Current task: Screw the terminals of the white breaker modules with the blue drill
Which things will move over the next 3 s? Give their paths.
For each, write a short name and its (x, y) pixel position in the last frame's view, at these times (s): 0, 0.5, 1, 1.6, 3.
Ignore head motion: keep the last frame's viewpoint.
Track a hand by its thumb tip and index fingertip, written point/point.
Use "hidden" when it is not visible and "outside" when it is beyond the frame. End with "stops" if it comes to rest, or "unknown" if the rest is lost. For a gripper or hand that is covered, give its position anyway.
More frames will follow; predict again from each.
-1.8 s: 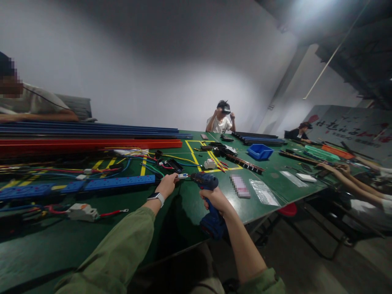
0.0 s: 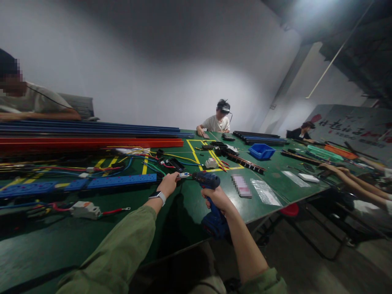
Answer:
blue cordless drill: (209, 184) (210, 184) (209, 184) (210, 184) (233, 177)
right hand: (202, 193)/(205, 194) (202, 192)/(205, 194) (203, 192)/(205, 193) (203, 193)/(205, 194) (215, 193)/(216, 183)

